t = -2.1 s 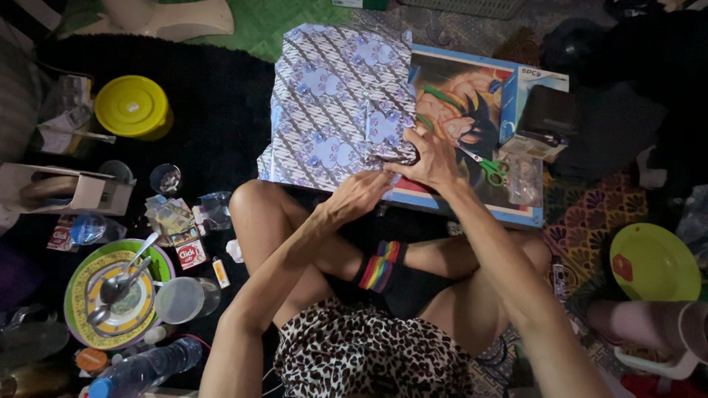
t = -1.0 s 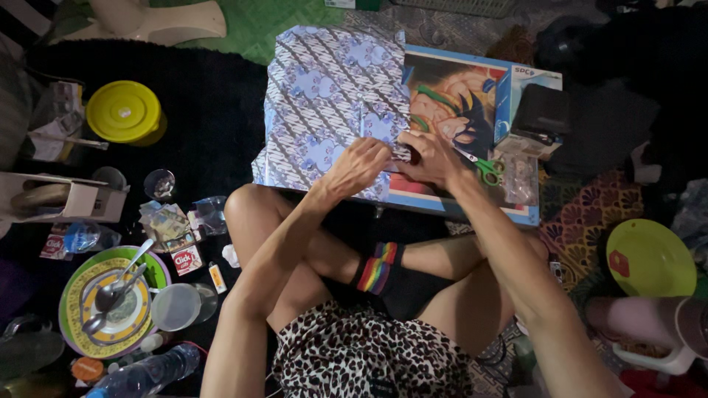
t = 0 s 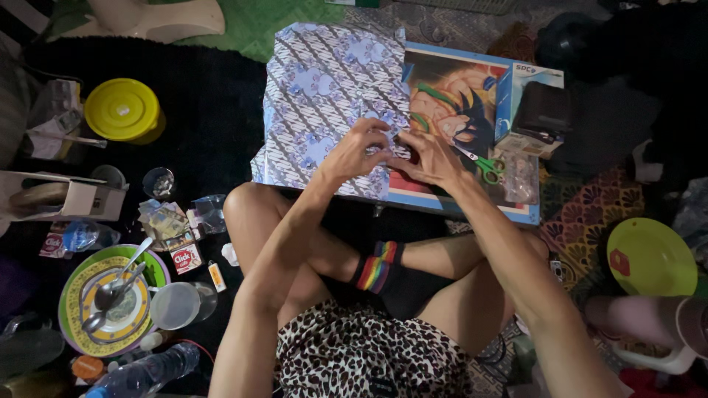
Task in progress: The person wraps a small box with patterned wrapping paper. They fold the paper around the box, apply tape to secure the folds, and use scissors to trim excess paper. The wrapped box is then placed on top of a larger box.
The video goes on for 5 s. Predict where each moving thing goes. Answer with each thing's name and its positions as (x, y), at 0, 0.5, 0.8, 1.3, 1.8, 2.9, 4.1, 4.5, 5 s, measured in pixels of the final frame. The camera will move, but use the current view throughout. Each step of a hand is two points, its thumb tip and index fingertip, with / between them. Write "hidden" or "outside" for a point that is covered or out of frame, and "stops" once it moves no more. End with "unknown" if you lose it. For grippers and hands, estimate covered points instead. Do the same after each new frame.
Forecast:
small roll of clear tape: hidden hidden hidden hidden (444, 168) (397, 139) (389, 140) (389, 137) (385, 142)
left hand: (388, 156)/(386, 147) (386, 153)/(380, 138) (390, 153)/(372, 97) (390, 147)/(364, 98) (388, 147)/(362, 100) (381, 141)/(379, 117) (387, 155)/(390, 125) (390, 160)/(385, 120) (386, 156)/(388, 125)
right hand: (387, 164)/(399, 144) (388, 165)/(401, 146) (388, 165)/(401, 145) (389, 166)/(402, 141) (436, 187)/(435, 154) (386, 150)/(395, 122) (394, 143)/(394, 143) (394, 139)/(391, 145) (392, 141)/(388, 148)

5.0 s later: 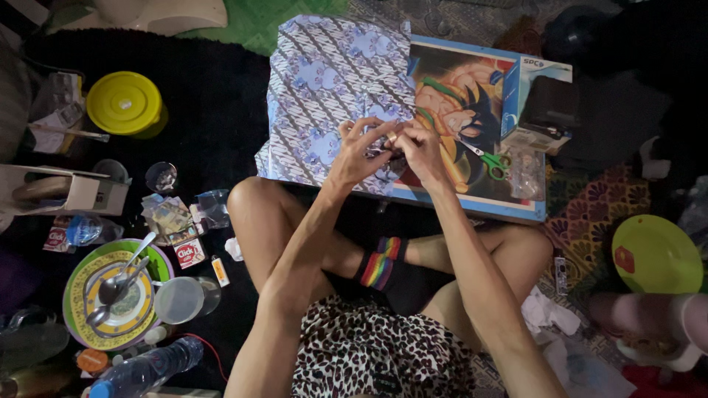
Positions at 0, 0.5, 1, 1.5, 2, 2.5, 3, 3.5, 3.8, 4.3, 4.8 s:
left hand: (392, 153)/(395, 122) (395, 151)/(399, 122) (394, 151)/(395, 125) (395, 151)/(389, 121) (397, 158)/(393, 124) (380, 144)/(393, 130) (379, 141)/(394, 132) (379, 141)/(394, 131) (384, 142)/(396, 132) (381, 142)/(393, 132) (382, 142)/(385, 136)
right hand: (399, 139)/(393, 146) (402, 139)/(398, 147) (403, 137)/(397, 145) (402, 141)/(397, 145) (402, 135)/(398, 139) stops

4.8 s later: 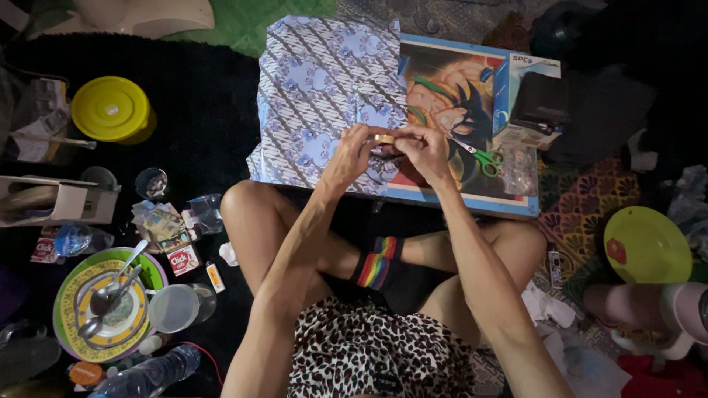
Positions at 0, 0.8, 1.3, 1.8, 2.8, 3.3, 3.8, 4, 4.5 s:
small roll of clear tape: (383, 139) (376, 144) (377, 143) (381, 142) (382, 145) (382, 147) (384, 147) (388, 144) (401, 139)
left hand: (373, 141)/(375, 135) (370, 134)/(379, 130) (372, 133)/(381, 129) (372, 133)/(375, 125) (386, 152)/(386, 133) (386, 153)/(383, 138) (389, 154)/(385, 137) (389, 156)/(386, 128) (386, 189)/(382, 151)
right hand: (398, 142)/(394, 136) (390, 146)/(391, 139) (388, 147)/(391, 142) (394, 138)/(396, 138) (397, 133)/(399, 132) (397, 140)/(398, 123) (395, 132)/(397, 115) (399, 127)/(400, 113) (415, 122)/(420, 109)

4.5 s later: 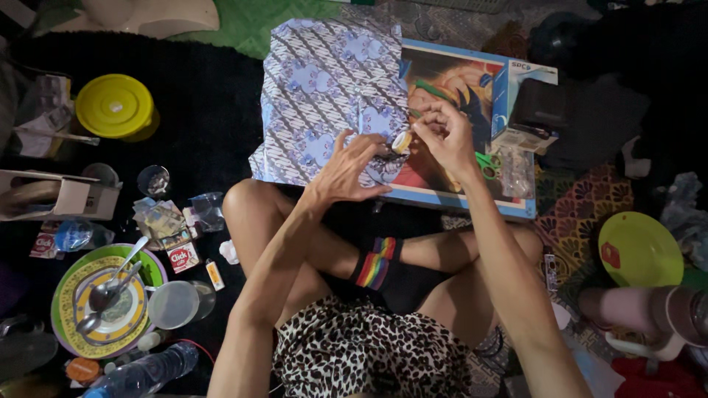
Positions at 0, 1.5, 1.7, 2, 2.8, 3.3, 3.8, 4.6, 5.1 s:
small roll of clear tape: (403, 140) (388, 163) (387, 160) (389, 159) (389, 154) (390, 152) (389, 148) (388, 145) (386, 153)
left hand: (387, 190)/(384, 152) (387, 148)/(385, 136) (383, 142)/(383, 130) (383, 139)/(381, 128) (383, 141)/(382, 129) (377, 135)/(382, 128) (375, 132)/(382, 127) (390, 156)/(383, 130) (390, 164)/(394, 137)
right hand: (417, 124)/(422, 112) (401, 149)/(399, 122) (396, 148)/(395, 120) (395, 147)/(394, 118) (401, 139)/(391, 115) (393, 142)/(390, 115) (400, 135)/(388, 111) (401, 132)/(385, 104) (392, 132)/(395, 103)

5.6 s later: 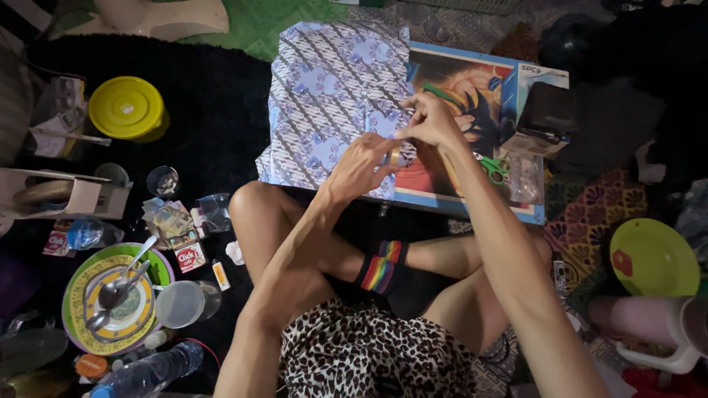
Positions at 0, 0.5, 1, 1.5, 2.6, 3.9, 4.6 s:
small roll of clear tape: (394, 158) (392, 158) (392, 159) (393, 157) (392, 157) (379, 158) (379, 162)
green-handled scissors: (489, 165) (486, 162) (480, 160) (427, 166) (410, 163) (463, 164) (463, 164)
right hand: (399, 134)/(404, 109) (503, 166)/(498, 155) (489, 171)/(483, 152) (436, 183)/(439, 151) (418, 172)/(418, 156) (395, 163)/(398, 152) (391, 167)/(394, 143)

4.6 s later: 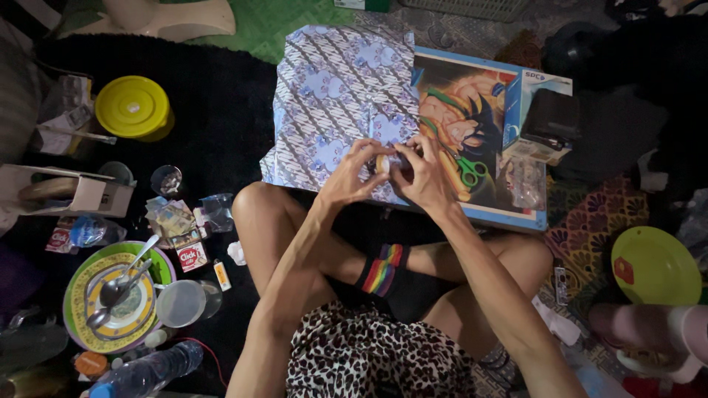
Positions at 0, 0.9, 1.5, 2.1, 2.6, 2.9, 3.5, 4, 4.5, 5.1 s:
small box wrapped in blue patterned paper: (393, 134) (390, 133) (394, 138) (394, 131) (405, 120) (409, 118) (407, 110) (404, 113) stops
small roll of clear tape: (382, 164) (376, 161) (454, 140) (470, 141) (470, 141) (470, 141) (470, 141) hidden hidden hidden
left hand: (389, 177)/(391, 150) (380, 175)/(379, 148) (376, 157)/(366, 127) (384, 133)/(370, 118) (393, 127)/(374, 113) (398, 112)/(377, 108) (397, 108)/(393, 100) (390, 103)/(381, 80) (396, 110)/(393, 99) (399, 113)/(388, 98)
right hand: (393, 169)/(396, 146) (389, 183)/(392, 145) (439, 140)/(455, 131) (407, 138)/(415, 128) (421, 135)/(436, 117) (427, 118)/(433, 115) (422, 110)/(428, 99) (419, 113)/(425, 105) (423, 113)/(422, 101) (418, 115)/(419, 103)

